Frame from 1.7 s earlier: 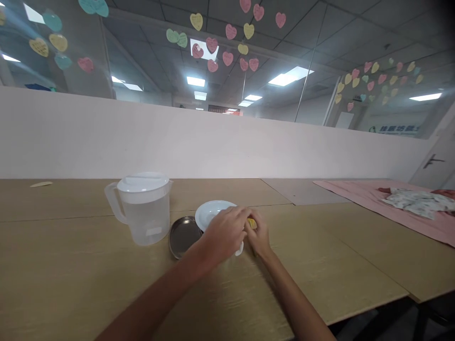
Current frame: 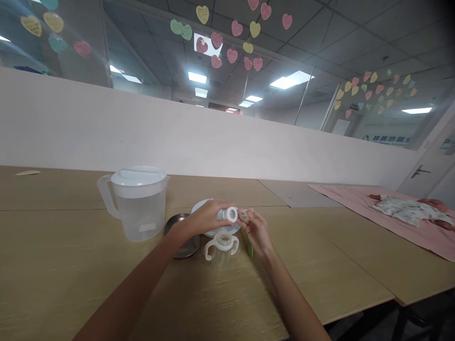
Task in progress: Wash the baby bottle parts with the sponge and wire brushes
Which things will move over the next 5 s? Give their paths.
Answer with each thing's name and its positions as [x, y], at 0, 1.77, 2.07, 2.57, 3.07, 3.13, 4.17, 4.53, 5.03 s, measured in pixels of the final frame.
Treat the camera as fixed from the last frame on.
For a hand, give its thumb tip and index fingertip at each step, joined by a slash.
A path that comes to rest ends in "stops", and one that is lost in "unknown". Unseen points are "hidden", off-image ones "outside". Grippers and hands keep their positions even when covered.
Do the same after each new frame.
translucent lidded pitcher: [140, 204] [152, 196] [156, 192] [166, 192] [167, 192] [167, 192] [184, 194] [184, 202] [190, 204]
white screw collar ring: [232, 214] [210, 223] stops
left hand: [232, 221]/[238, 206] [156, 171]/[137, 161] [184, 177]/[173, 160] [191, 180]/[183, 162] [194, 182]/[186, 163] [194, 182]/[185, 163] [189, 171]/[181, 154] [213, 191]/[206, 169] [218, 196]/[212, 173]
right hand: [251, 211]/[245, 213] [253, 215]/[248, 217] [261, 222]/[260, 224] [256, 226]/[257, 226] stops

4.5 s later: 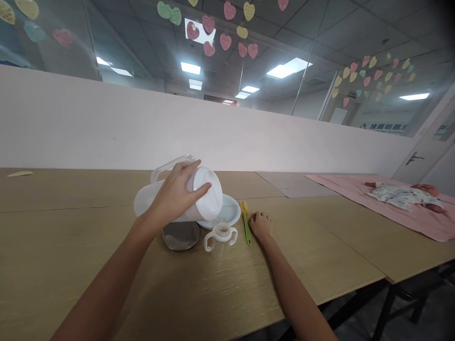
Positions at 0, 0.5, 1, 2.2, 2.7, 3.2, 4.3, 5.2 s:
translucent lidded pitcher: [180, 196] [186, 198] [182, 184] [145, 196] [140, 195] stops
yellow sponge brush with green handle: [246, 222] [246, 222] [246, 222] [246, 222] [246, 222] [245, 221] [239, 199] [230, 206]
straw with disc and weighted ball: hidden hidden hidden hidden hidden hidden [215, 198] [207, 190]
left hand: [208, 184]/[201, 163] [214, 188]/[207, 166] [187, 166]/[178, 150] [125, 166]/[120, 165] [199, 186]/[197, 185] [216, 221]/[217, 225] [210, 191]/[211, 183] [210, 183]/[205, 176]
right hand: [254, 218]/[255, 218] [254, 217]/[256, 217] [254, 218]/[256, 218] [253, 217]/[255, 218] [252, 215]/[253, 219] [243, 220]/[247, 225] [248, 211]/[243, 205] [244, 216]/[237, 212]

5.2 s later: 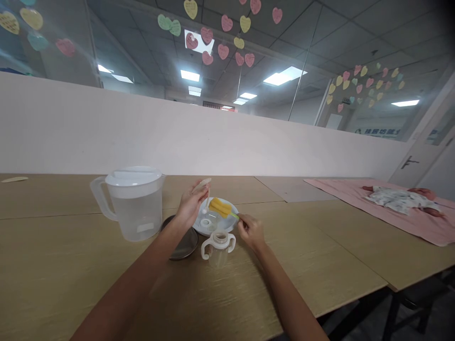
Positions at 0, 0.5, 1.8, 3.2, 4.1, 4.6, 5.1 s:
yellow sponge brush with green handle: [228, 212] [235, 201] [234, 203] [232, 214] [228, 213] [232, 208] [233, 206]
straw with disc and weighted ball: [205, 196] [205, 205] hidden [173, 240] stops
clear bottle cap: hidden hidden hidden [212, 205] [206, 203] [181, 216] [178, 220]
right hand: [243, 222]/[236, 218] [246, 217]/[241, 206] [249, 216]/[244, 210] [245, 221]/[239, 216] [245, 222]/[242, 222] [247, 217]/[245, 218] [247, 217]/[244, 217]

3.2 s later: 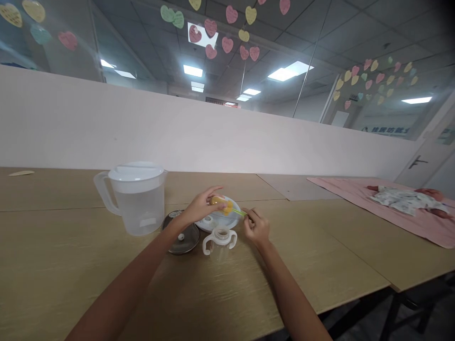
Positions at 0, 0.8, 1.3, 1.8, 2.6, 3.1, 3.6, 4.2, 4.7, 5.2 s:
yellow sponge brush with green handle: [233, 210] [229, 210] [233, 204] [234, 203] [235, 203] [246, 197] [243, 199] [241, 201] [240, 201] [236, 203]
clear silicone nipple: hidden hidden hidden hidden [215, 189] [185, 218] hidden hidden [183, 240] [183, 240]
clear bottle cap: [214, 202] [208, 199] [183, 211] [180, 216] hidden hidden hidden hidden hidden hidden
left hand: [224, 204]/[225, 190] [209, 194]/[205, 190] [184, 215]/[190, 205] [212, 217]/[215, 218] [211, 190]/[213, 191] [181, 214]/[186, 215] [187, 229]/[191, 220] [180, 232]/[187, 224] [194, 219]/[193, 224] [209, 220]/[203, 227]
right hand: [247, 218]/[240, 213] [246, 219]/[244, 219] [248, 214]/[246, 215] [248, 214]/[245, 214] [249, 214]/[246, 217] [258, 211]/[253, 212] [254, 213]/[251, 215] [253, 213]/[250, 216] stops

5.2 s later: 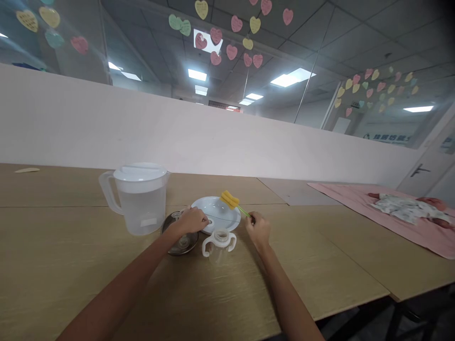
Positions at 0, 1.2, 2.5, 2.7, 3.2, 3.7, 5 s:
yellow sponge brush with green handle: [237, 206] [243, 206] [238, 208] [238, 208] [237, 207] [237, 207] [251, 192]
white screw collar ring: [209, 223] [186, 226] [188, 236] [186, 237] [187, 237] [183, 243] hidden
left hand: [209, 222]/[204, 228] [188, 225]/[188, 220] [180, 249]/[182, 237] [178, 249]/[179, 238] [179, 250]/[183, 236] [183, 242]/[184, 236] [226, 248]/[227, 232]
right hand: [251, 219]/[247, 219] [253, 218]/[251, 222] [250, 218]/[249, 222] [250, 218]/[249, 222] [250, 218]/[249, 222] [250, 218]/[249, 222] [257, 212]/[255, 204]

